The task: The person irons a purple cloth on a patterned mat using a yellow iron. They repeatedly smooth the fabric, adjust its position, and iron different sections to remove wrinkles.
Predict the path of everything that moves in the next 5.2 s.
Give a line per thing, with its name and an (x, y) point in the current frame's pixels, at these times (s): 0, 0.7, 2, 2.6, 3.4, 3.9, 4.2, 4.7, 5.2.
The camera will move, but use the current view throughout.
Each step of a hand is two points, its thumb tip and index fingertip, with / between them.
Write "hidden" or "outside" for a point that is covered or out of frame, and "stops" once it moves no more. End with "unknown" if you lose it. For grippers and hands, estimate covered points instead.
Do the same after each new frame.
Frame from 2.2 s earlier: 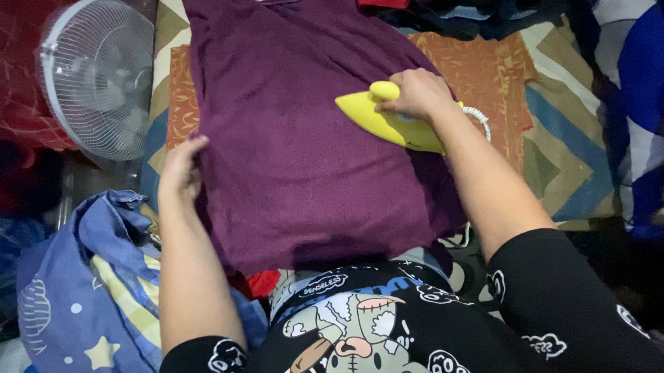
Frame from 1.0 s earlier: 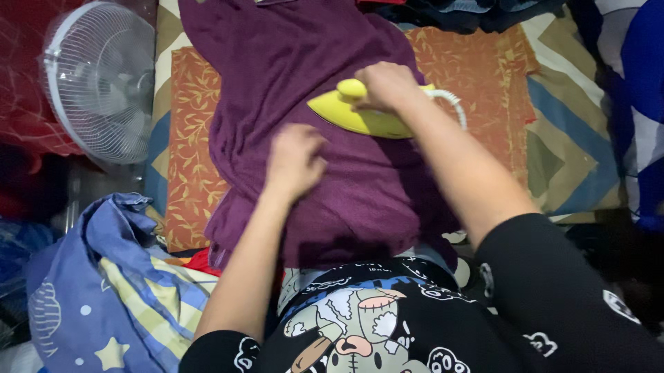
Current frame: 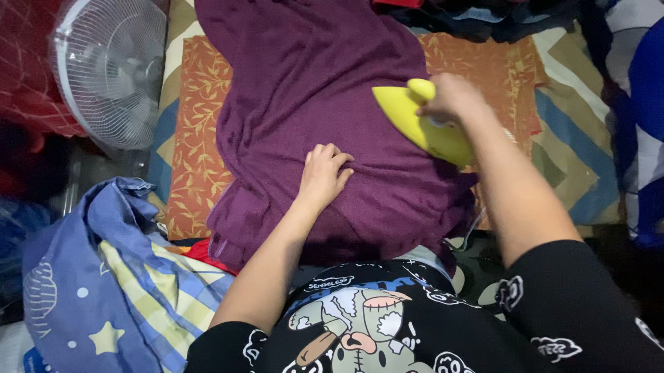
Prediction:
yellow iron: (423, 122) (496, 42) (495, 47) (499, 44) (305, 136) (277, 123) (268, 127) (266, 138) (344, 137)
left hand: (351, 172)/(351, 159) (354, 168)/(353, 160) (250, 170)/(247, 148) (288, 150)/(272, 122) (232, 150)/(213, 136) (227, 145)/(204, 141) (210, 147)/(201, 152) (216, 162)/(195, 154) (191, 156)/(177, 135)
right hand: (420, 116)/(428, 91) (486, 68)/(519, 48) (447, 132)/(466, 111) (495, 55)/(537, 51) (282, 128)/(296, 107) (259, 107)/(274, 90) (247, 108)/(260, 91) (251, 132)/(253, 112) (333, 134)/(330, 109)

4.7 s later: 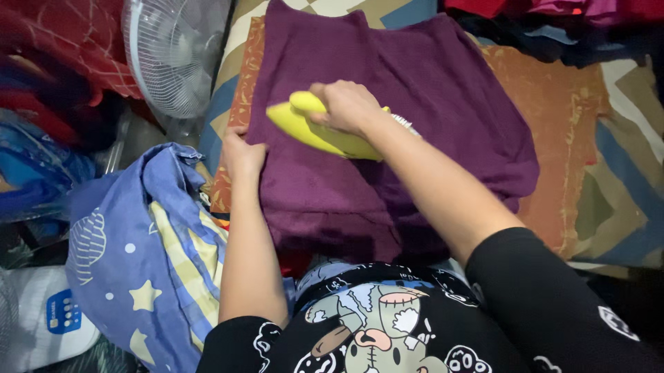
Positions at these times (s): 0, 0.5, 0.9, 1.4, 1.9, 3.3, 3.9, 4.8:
yellow iron: (324, 127) (403, 138) (464, 144) (432, 134) (524, 131) (519, 128) (501, 129) (478, 134)
purple cloth: (384, 143) (380, 141) (380, 141) (380, 141) (385, 142) (387, 139) (379, 140) (368, 140)
left hand: (262, 144)/(243, 133) (243, 135)/(234, 113) (347, 132)/(336, 104) (335, 134)/(322, 108) (377, 131)/(359, 121) (442, 225)/(447, 214) (419, 260)/(425, 254) (332, 79)/(319, 75)
right hand: (310, 119)/(313, 100) (390, 133)/(389, 108) (453, 137)/(450, 114) (419, 124)/(425, 102) (513, 121)/(523, 101) (525, 123)/(520, 109) (501, 129)/(485, 108) (488, 132)/(476, 119)

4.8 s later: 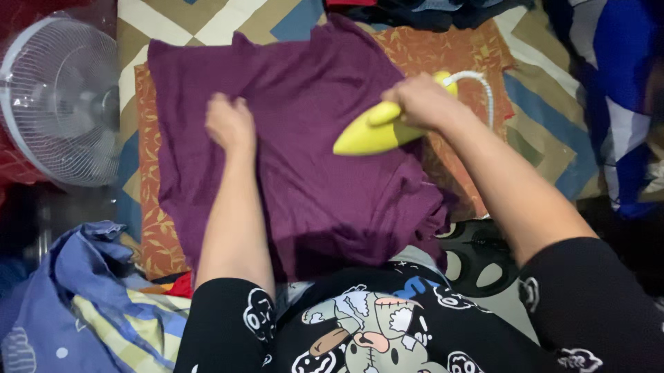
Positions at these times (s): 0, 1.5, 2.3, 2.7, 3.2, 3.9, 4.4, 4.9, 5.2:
yellow iron: (389, 124) (446, 102) (465, 44) stops
purple cloth: (296, 153) (299, 155) (299, 155) (299, 155) (315, 161) (322, 177) (320, 173) stops
left hand: (240, 102)/(227, 102) (275, 148)/(239, 115) (302, 169)/(287, 144) (299, 181)/(299, 173) (258, 178)/(250, 163) (218, 227)/(203, 215) (189, 127)/(151, 121) (185, 126)/(182, 91) (208, 137)/(167, 106)
right hand: (403, 117)/(389, 107) (437, 89)/(459, 71) (453, 67)/(491, 54) (428, 106)/(452, 98) (457, 111)/(454, 113) (440, 158)/(442, 137) (331, 105)/(340, 85) (361, 96)/(394, 56) (366, 106)/(394, 72)

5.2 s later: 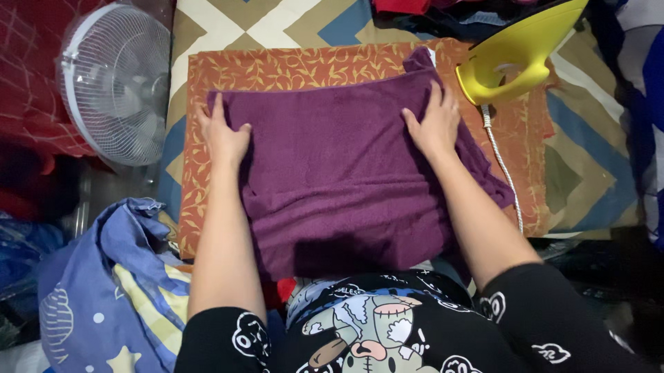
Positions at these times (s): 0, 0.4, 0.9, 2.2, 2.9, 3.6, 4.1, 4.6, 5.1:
yellow iron: (516, 56) (516, 56) (518, 54) (301, 126) (290, 146) (369, 110) (379, 116) (495, 80) (477, 93)
left hand: (248, 130)/(214, 97) (265, 179)/(243, 156) (252, 187)/(230, 159) (248, 184)/(211, 171) (248, 198)/(210, 173) (296, 166)/(262, 129) (302, 168)/(275, 133) (332, 120)/(319, 102) (231, 134)/(217, 122)
right hand: (405, 113)/(436, 82) (422, 149)/(421, 141) (511, 65)/(562, 62) (272, 113)/(299, 98) (277, 150)/(288, 127) (352, 83)/(377, 79) (360, 91)/(384, 84) (496, 49)/(527, 58) (476, 59)/(498, 63)

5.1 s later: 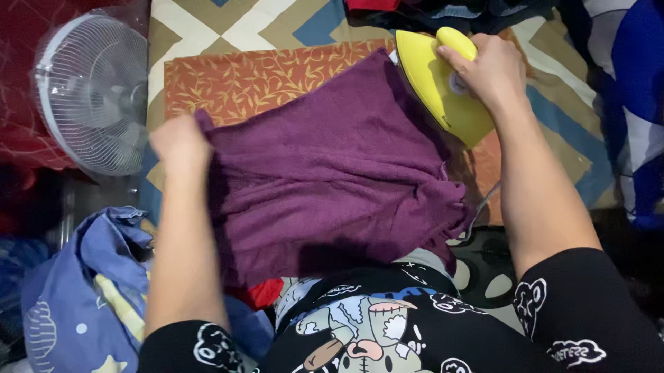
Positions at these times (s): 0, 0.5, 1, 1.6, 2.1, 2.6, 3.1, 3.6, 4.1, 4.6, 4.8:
yellow iron: (444, 85) (377, 104) (349, 112) (414, 100) (436, 110) (464, 103) (510, 48) (504, 70) stops
purple cloth: (332, 178) (331, 175) (331, 175) (331, 175) (331, 175) (331, 175) (331, 175) (334, 174) (335, 207) (322, 145) (356, 167)
left hand: (209, 139)/(193, 127) (346, 188)/(346, 181) (326, 168)/(320, 162) (317, 179)/(311, 162) (318, 179)/(311, 162) (318, 180)/(311, 162) (317, 179)/(310, 162) (235, 161)/(178, 140) (267, 234)/(262, 198) (191, 57)/(159, 26) (259, 160)/(263, 141)
right hand: (442, 53)/(465, 55) (384, 97)/(402, 84) (338, 113)/(357, 98) (410, 70)/(436, 69) (410, 76)/(436, 77) (453, 65)/(477, 68) (483, 78)/(509, 57) (423, 114)/(457, 98) (378, 229)/(362, 197) (407, 8)/(410, 7) (409, 112)/(400, 104)

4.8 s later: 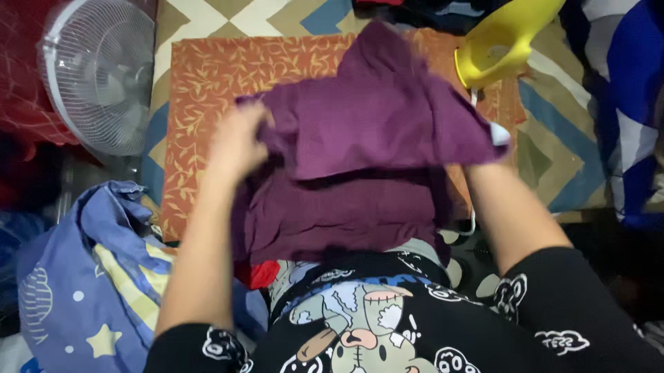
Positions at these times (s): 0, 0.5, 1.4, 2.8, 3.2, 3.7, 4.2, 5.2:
purple cloth: (358, 150) (343, 155) (340, 20) (314, 82) (300, 21) (307, 66) (311, 73) (319, 98)
left hand: (264, 138)/(268, 119) (272, 171)/(258, 160) (172, 10)/outside (234, 164)/(230, 158) (182, 55)/(182, 56) (219, 134)/(214, 137) (230, 137)/(208, 130) (235, 169)/(222, 152)
right hand: (413, 98)/(404, 91) (386, 130)/(384, 121) (459, 37)/(423, 50) (468, 96)/(448, 87) outside (465, 105)/(458, 103) (401, 102)/(400, 92) (476, 74)/(528, 85)

